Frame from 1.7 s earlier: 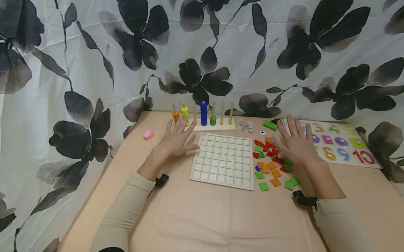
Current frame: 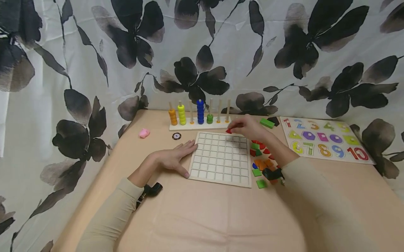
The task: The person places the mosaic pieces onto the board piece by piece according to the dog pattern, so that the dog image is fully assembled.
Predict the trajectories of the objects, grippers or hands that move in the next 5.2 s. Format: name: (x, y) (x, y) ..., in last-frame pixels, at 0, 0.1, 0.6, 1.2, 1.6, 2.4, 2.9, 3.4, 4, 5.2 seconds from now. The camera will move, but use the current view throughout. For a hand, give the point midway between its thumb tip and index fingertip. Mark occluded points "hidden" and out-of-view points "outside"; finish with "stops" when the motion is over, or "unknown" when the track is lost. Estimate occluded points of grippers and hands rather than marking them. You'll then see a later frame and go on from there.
red quarter-circle tile: (229, 131) (218, 132) (209, 136) stops
orange square tile: (265, 138) (265, 138) (265, 138) (265, 138) (265, 138) (262, 129) (230, 128) (215, 135) stops
right hand: (230, 130) (219, 130) (207, 134) (241, 125) (268, 130) (260, 130) (230, 129) (215, 136) (216, 137) (263, 141)

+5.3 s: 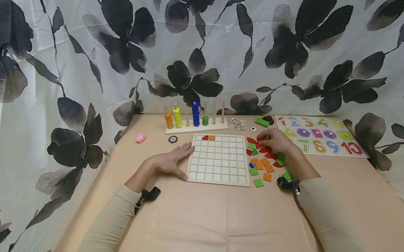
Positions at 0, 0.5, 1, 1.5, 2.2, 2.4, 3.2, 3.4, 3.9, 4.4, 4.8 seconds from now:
red quarter-circle tile: (259, 142) (254, 133) (226, 130) (218, 138) stops
red quarter-circle tile: (269, 155) (269, 155) (269, 155) (269, 155) (269, 155) (269, 155) (268, 155) (268, 154) (244, 138) (203, 141) (198, 143)
right hand: (258, 141) (253, 131) (226, 127) (217, 136) (220, 135) (237, 133) (267, 157) (268, 155) (245, 136) (203, 140) (196, 143)

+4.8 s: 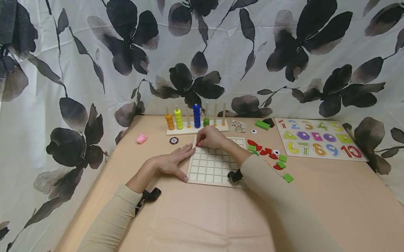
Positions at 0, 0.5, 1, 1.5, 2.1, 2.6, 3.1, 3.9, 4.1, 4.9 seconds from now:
white eye tile: (254, 132) (254, 132) (254, 131) (253, 131) (248, 130) (218, 137) (206, 144) stops
right hand: (197, 144) (196, 145) (227, 125) (253, 129) (247, 129) (216, 134) (204, 142) (211, 138) (231, 134) (260, 143)

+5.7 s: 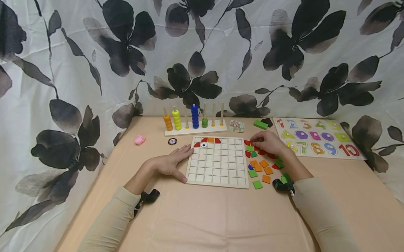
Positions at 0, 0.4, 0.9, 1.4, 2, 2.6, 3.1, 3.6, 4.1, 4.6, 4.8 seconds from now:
red triangle tile: (252, 143) (252, 143) (232, 136) (210, 145) stops
white eye tile: (275, 152) (275, 152) (275, 152) (275, 152) (275, 152) (275, 152) (275, 152) (275, 152) (274, 151) (231, 137) (221, 141)
right hand: (251, 142) (252, 143) (232, 135) (209, 145) (209, 147) (237, 137) (259, 144) (266, 149) (272, 150) (230, 136) (220, 139)

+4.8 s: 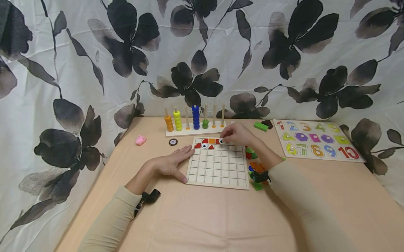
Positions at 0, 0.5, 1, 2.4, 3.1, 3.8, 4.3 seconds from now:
red quarter-circle tile: (267, 151) (267, 151) (267, 151) (267, 150) (248, 136) (225, 146) (225, 147)
right hand: (221, 139) (216, 145) (216, 145) (265, 152) (247, 137) (222, 146) (223, 148)

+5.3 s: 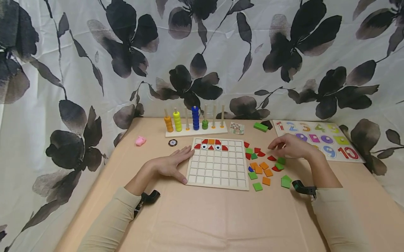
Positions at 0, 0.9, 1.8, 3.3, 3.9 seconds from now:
green square tile: (282, 160) (270, 149) (200, 147) (196, 152) (196, 152)
right hand: (271, 152) (270, 147) (200, 146) (253, 146) (267, 157)

